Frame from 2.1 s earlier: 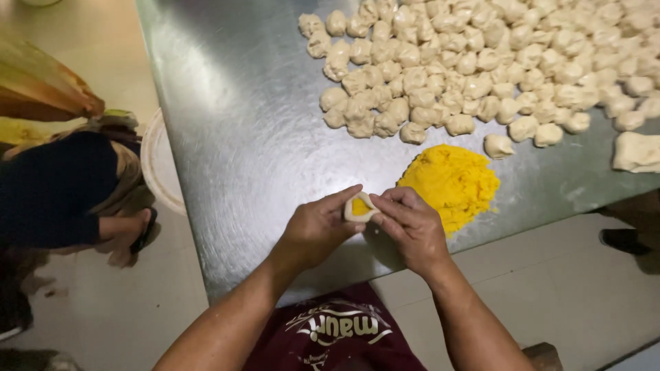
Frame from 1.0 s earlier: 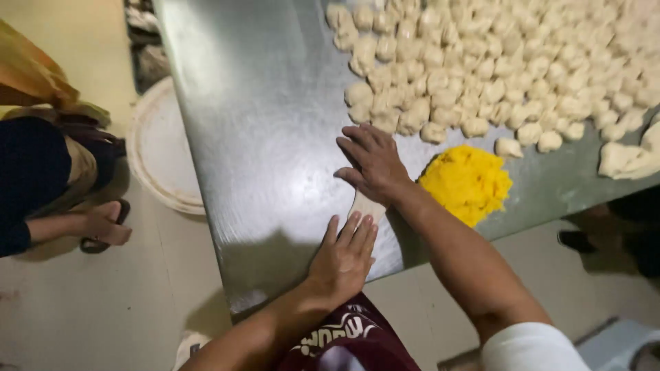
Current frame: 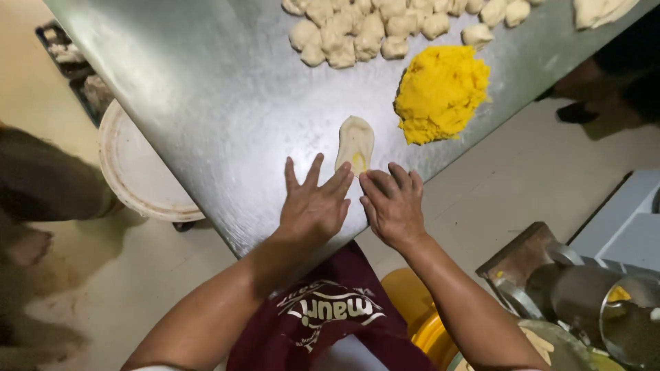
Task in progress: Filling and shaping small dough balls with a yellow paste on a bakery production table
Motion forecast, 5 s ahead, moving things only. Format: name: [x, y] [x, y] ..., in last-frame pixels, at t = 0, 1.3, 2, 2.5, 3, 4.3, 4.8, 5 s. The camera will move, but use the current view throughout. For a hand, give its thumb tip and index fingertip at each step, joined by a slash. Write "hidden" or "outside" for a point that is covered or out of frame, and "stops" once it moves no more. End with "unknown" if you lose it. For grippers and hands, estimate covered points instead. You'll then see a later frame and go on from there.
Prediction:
pale dough piece: [355, 147] [353, 169] [343, 165] [337, 163] hidden hidden hidden hidden
pale dough piece: hidden hidden hidden hidden hidden [330, 162] [336, 176] [346, 190]
left hand: [349, 200]/[352, 176] [345, 205]/[347, 178] [294, 176]/[290, 158] [270, 172]/[275, 157] [277, 188]/[270, 180] [266, 161]/[232, 134] [316, 194]/[309, 187] [345, 190]/[336, 181]
right hand: [363, 197]/[359, 180] [347, 195]/[344, 182] [305, 134]/[321, 84] [339, 177]/[349, 175] outside [326, 163]/[325, 143] [316, 130]/[307, 112] [427, 133]/[430, 123]

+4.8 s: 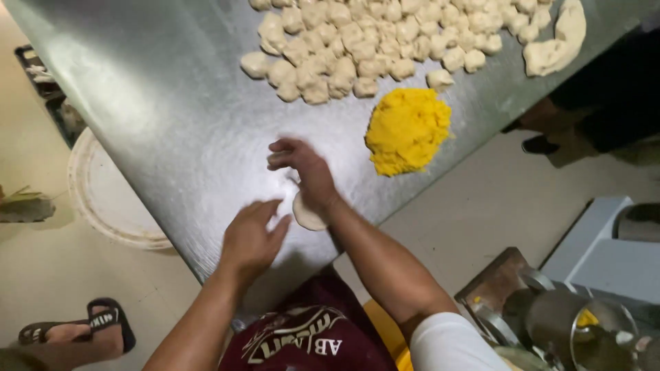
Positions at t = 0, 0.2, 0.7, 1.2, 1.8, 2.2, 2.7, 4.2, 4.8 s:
pale dough piece: [309, 212] [320, 225] [267, 229] [216, 227] [319, 215] [364, 190] [317, 206] [311, 210] [312, 218]
small lump of yellow paste: hidden hidden hidden hidden [431, 181] [363, 194] [309, 208] hidden hidden
left hand: [290, 230]/[283, 221] [319, 225]/[310, 216] [261, 241]/[262, 223] [213, 237]/[212, 207] [305, 210]/[307, 200] [357, 192]/[354, 168] [321, 220]/[312, 193] [312, 271]/[309, 234] [304, 288]/[301, 253]
right hand: [291, 167]/[282, 150] [398, 171]/[401, 162] [432, 169]/[433, 160] [420, 179]/[436, 160] [425, 188]/[429, 171] [380, 179]/[370, 161] [331, 208]/[326, 193] [321, 258]/[321, 238] [322, 271]/[319, 255]

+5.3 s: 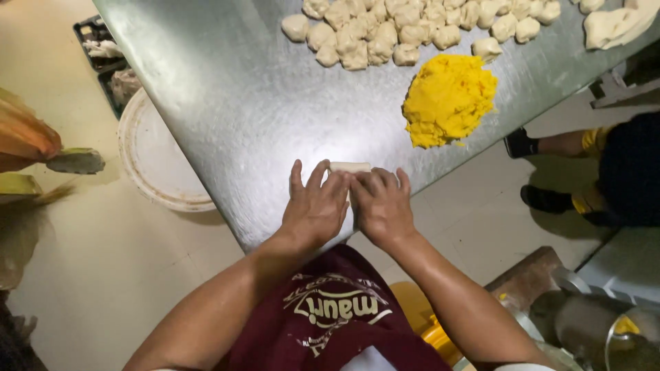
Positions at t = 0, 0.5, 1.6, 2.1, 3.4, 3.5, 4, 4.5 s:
pale dough piece: [351, 168] [347, 193] [344, 218] hidden hidden hidden hidden hidden
left hand: [347, 199]/[347, 180] [336, 231]/[333, 206] [297, 195]/[295, 180] [314, 209]/[320, 189] [271, 190]/[274, 186] [290, 198]/[285, 190] [309, 176]/[311, 164] [317, 162]/[315, 151]
right hand: [356, 196]/[351, 184] [351, 217]/[344, 207] [342, 233]/[345, 218] outside [273, 162]/[274, 143] [280, 155]/[280, 142] [484, 99]/[496, 105] [501, 109]/[504, 106]

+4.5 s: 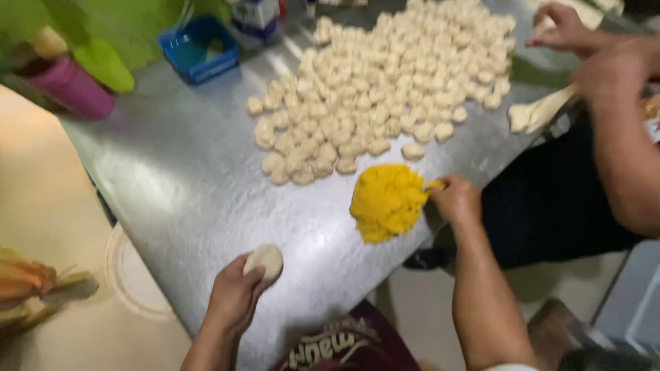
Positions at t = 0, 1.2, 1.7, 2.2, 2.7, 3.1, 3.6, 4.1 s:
pale dough piece: [264, 263] [318, 257] [317, 254] [318, 261] [317, 263] [319, 263] [324, 262] [319, 282]
left hand: [264, 268]/[266, 255] [326, 263]/[317, 247] [346, 290]/[330, 257] [336, 306]/[327, 273] [302, 315]/[312, 287] [313, 313]/[313, 292] [321, 288]/[321, 266] [313, 303]/[311, 292]
right hand: [432, 190]/[435, 185] [331, 255]/[325, 248] [325, 246]/[309, 227] [311, 235]/[304, 223] [321, 305]/[320, 289] [329, 300]/[329, 288] [336, 272]/[328, 265] [326, 284]/[322, 282]

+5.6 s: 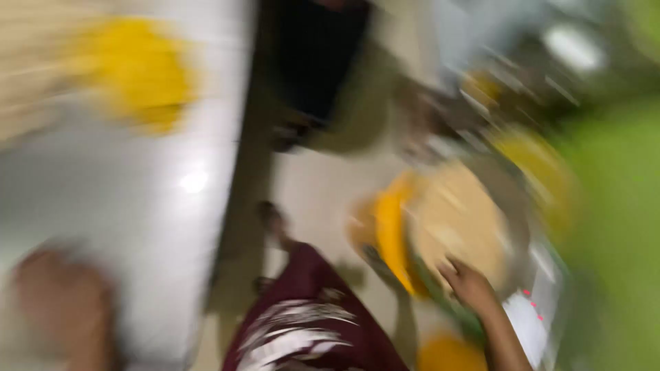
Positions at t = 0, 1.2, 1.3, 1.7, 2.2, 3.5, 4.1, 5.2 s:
pale dough piece: hidden [100, 248] [115, 237] [166, 198] [165, 182] [139, 186] [131, 201] [145, 204]
small lump of yellow paste: hidden hidden hidden [221, 60] [234, 43] [146, 188] hidden [155, 195]
left hand: [68, 266]/[55, 248] [128, 258]/[128, 254] [151, 238]/[137, 236] [172, 203]/[159, 192] [167, 184]/[163, 181] [145, 184]/[137, 185] [154, 208]/[129, 195] [186, 239]/[176, 220]
right hand: [438, 265]/[446, 258] [104, 232]/[83, 219] [108, 211]/[79, 203] [224, 66]/[225, 48] [231, 48]/[227, 32] [164, 187]/[143, 182] [158, 191]/[125, 180] [193, 217]/[182, 205]

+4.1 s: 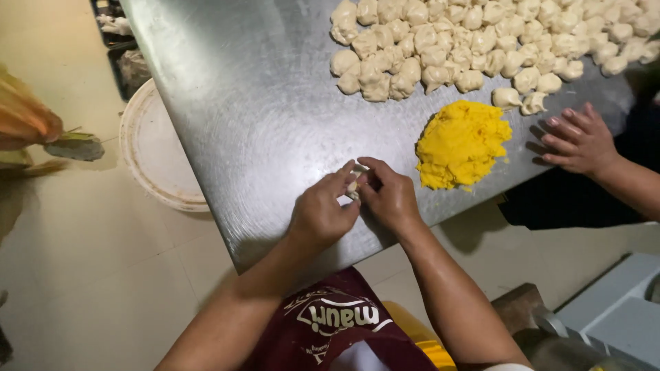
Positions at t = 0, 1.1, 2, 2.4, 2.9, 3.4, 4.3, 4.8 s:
pale dough piece: [355, 183] [358, 191] [365, 188] [363, 196] [362, 210] [381, 288] outside hidden
left hand: [357, 202]/[357, 177] [346, 243]/[351, 219] [362, 191]/[363, 174] [357, 222]/[360, 195] [352, 249]/[355, 223] [309, 189]/[304, 176] [248, 159]/[243, 160] [308, 197]/[309, 187]
right hand: [364, 188]/[360, 161] [360, 229]/[362, 212] [371, 195]/[366, 180] [367, 208]/[362, 199] [367, 231]/[360, 223] [317, 208]/[330, 158] outside [424, 258]/[423, 247]

